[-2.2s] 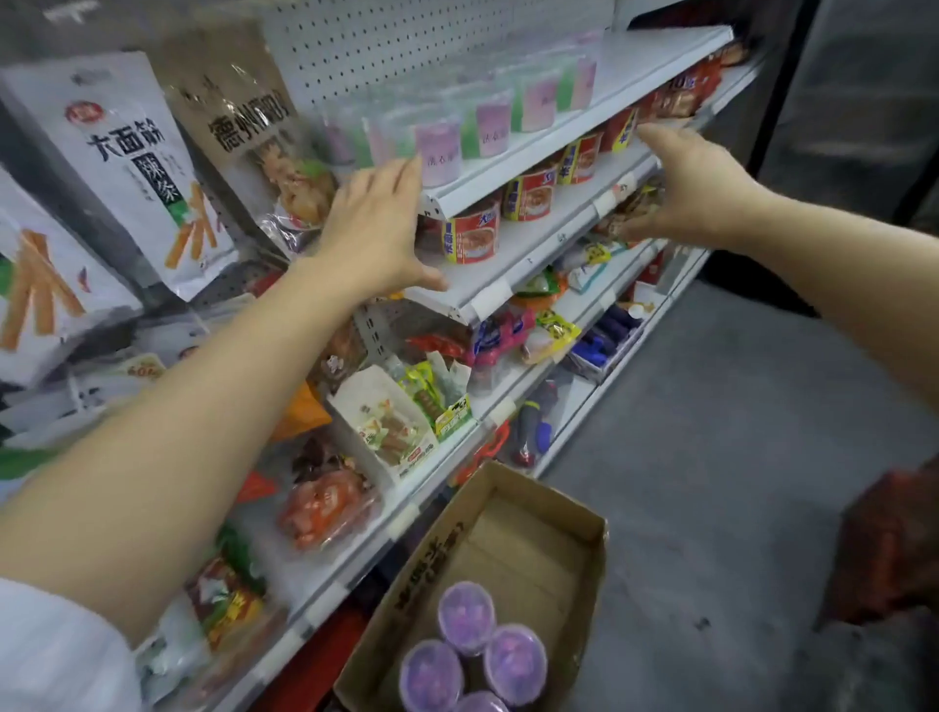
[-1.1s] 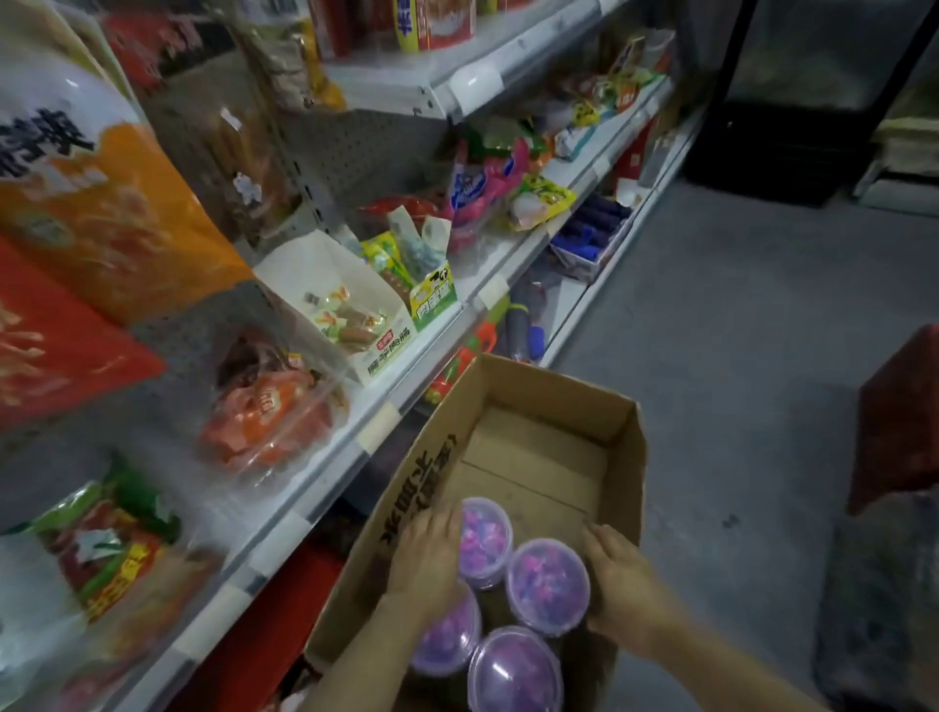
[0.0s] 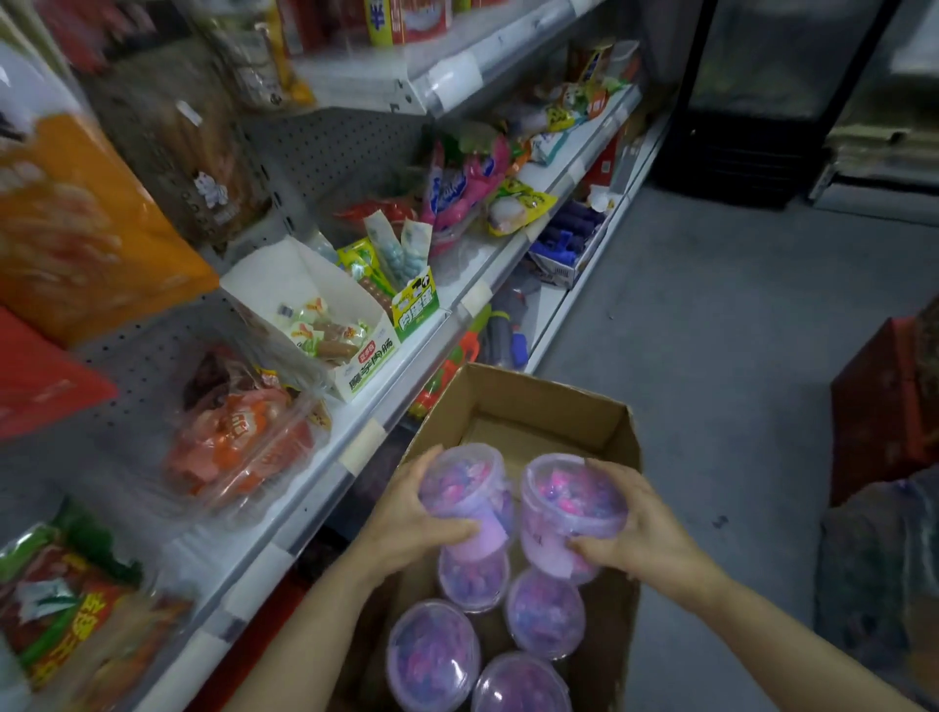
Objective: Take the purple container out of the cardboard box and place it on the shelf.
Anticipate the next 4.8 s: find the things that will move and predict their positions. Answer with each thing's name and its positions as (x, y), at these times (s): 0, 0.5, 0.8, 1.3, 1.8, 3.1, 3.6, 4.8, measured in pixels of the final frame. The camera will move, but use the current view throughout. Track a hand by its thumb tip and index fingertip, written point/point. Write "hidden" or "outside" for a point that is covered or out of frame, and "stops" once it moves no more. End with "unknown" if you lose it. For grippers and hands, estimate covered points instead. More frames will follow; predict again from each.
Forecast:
purple lidded plastic tub: (467, 499) (674, 187) hidden hidden outside outside outside outside
purple lidded plastic tub: (572, 514) outside hidden hidden outside outside outside outside
left hand: (479, 528)/(444, 444) (789, 184)/(536, 112) unknown
right hand: (570, 547)/(581, 461) outside/(934, 128) unknown

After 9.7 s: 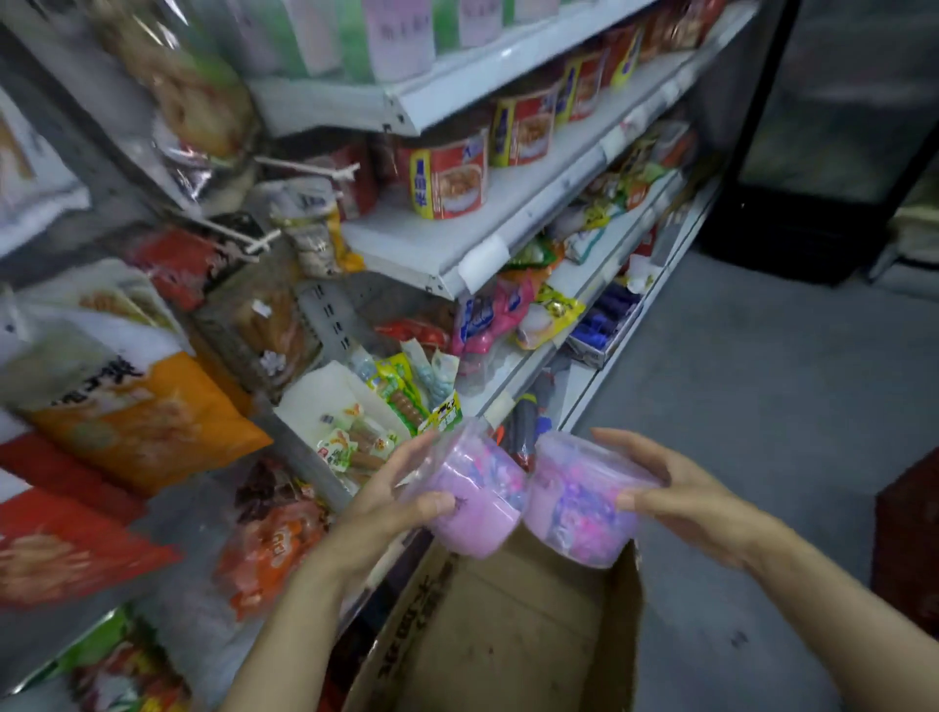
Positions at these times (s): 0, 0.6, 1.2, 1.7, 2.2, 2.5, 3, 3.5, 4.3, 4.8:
purple lidded plastic tub: (469, 490) (494, 209) outside outside outside outside outside outside outside outside
purple lidded plastic tub: (587, 499) (731, 243) outside outside outside outside outside outside outside outside
left hand: (458, 511)/(447, 441) (465, 231)/(441, 200) outside outside outside outside outside outside outside outside
right hand: (619, 511)/(593, 440) (814, 233)/(717, 201) outside outside outside outside outside outside outside outside

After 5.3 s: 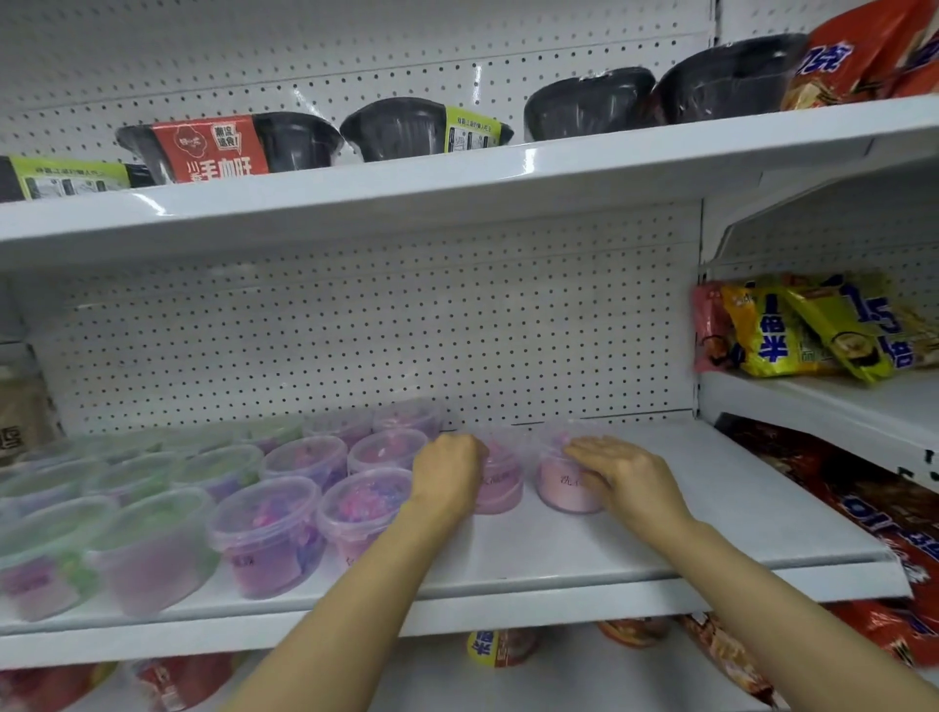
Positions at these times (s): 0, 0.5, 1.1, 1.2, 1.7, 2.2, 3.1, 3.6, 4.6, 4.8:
purple lidded plastic tub: (493, 473) (480, 442) (480, 430) (480, 430) (480, 428) (481, 429) (480, 428) stops
purple lidded plastic tub: (572, 468) (555, 443) (553, 428) (555, 429) (550, 425) stops
left hand: (462, 473)/(467, 478) (455, 434)/(466, 431) (462, 421)/(468, 416) (462, 420)/(468, 415) (465, 417)/(471, 412) (464, 417)/(471, 414) (467, 434)/(466, 410) (448, 473)/(443, 389) (144, 671)/(251, 468) outside/(176, 517)
right hand: (588, 486)/(568, 452) (569, 438)/(548, 420) (575, 437)/(568, 427) (584, 449)/(574, 435) (562, 419)/(545, 411) (566, 421)/(543, 411) (545, 430)/(544, 399) (526, 469)/(541, 382) outside/(345, 531) outside/(218, 662)

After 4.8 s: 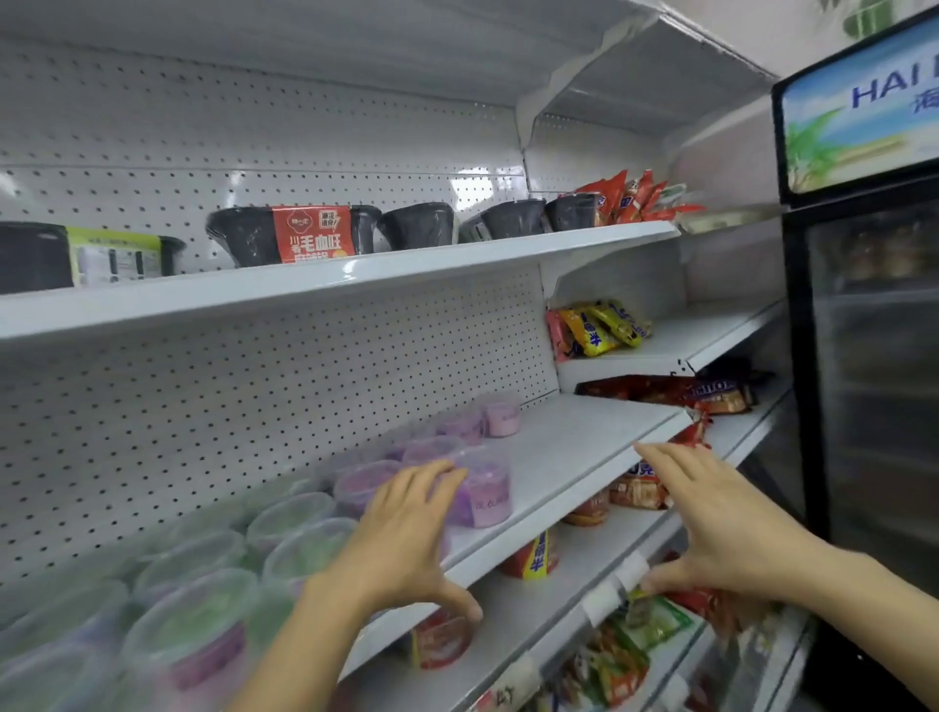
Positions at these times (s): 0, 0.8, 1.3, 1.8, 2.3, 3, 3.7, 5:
left hand: (489, 606)/(469, 455) outside/(321, 590) unknown
right hand: (623, 578)/(628, 425) outside/(519, 654) unknown

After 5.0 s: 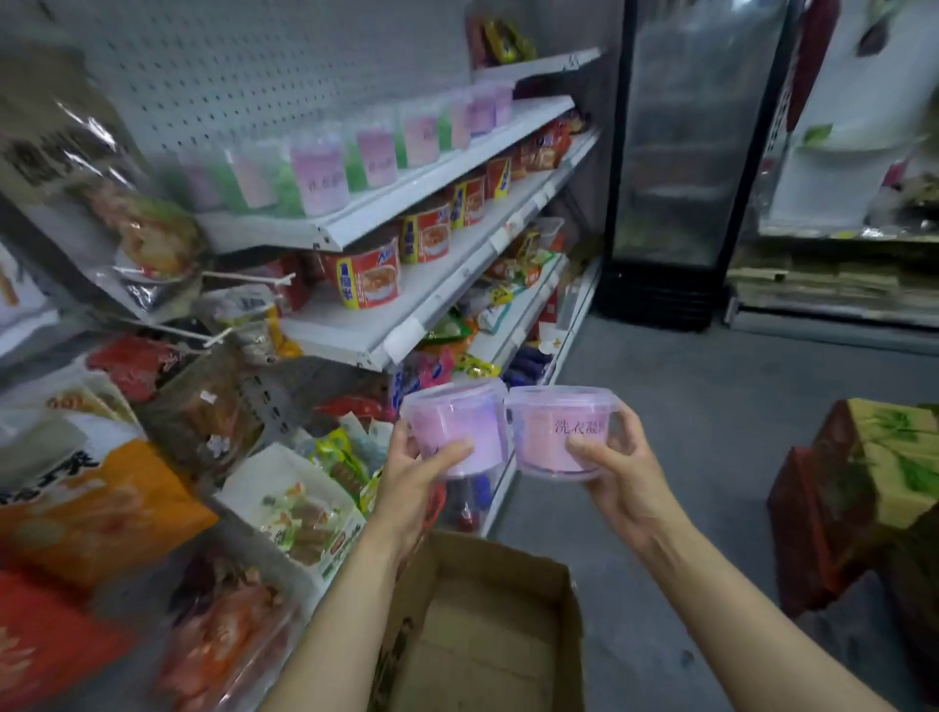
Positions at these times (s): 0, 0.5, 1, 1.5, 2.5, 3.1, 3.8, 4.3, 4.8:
purple lidded plastic tub: (456, 427) (632, 176) (638, 63) (599, 37) (544, 67) (485, 95) (471, 101) stops
purple lidded plastic tub: (562, 430) (809, 140) (767, 32) (677, 18) (579, 59) (505, 90) (487, 98) (496, 91) (502, 87)
left hand: (475, 455)/(446, 411) (653, 203)/(587, 179) (657, 85)/(597, 72) (610, 52)/(575, 44) (554, 70)/(513, 78) (491, 108)/(461, 105) (475, 116)/(450, 112) (487, 110)/(450, 112) (476, 120)/(449, 111)
right hand: (569, 447)/(585, 396) (822, 160)/(787, 130) (772, 49)/(768, 29) (677, 32)/(688, 13) (587, 61)/(569, 62) (509, 106)/(497, 85) (490, 111)/(480, 92) (498, 107)/(486, 81) (500, 102)/(492, 75)

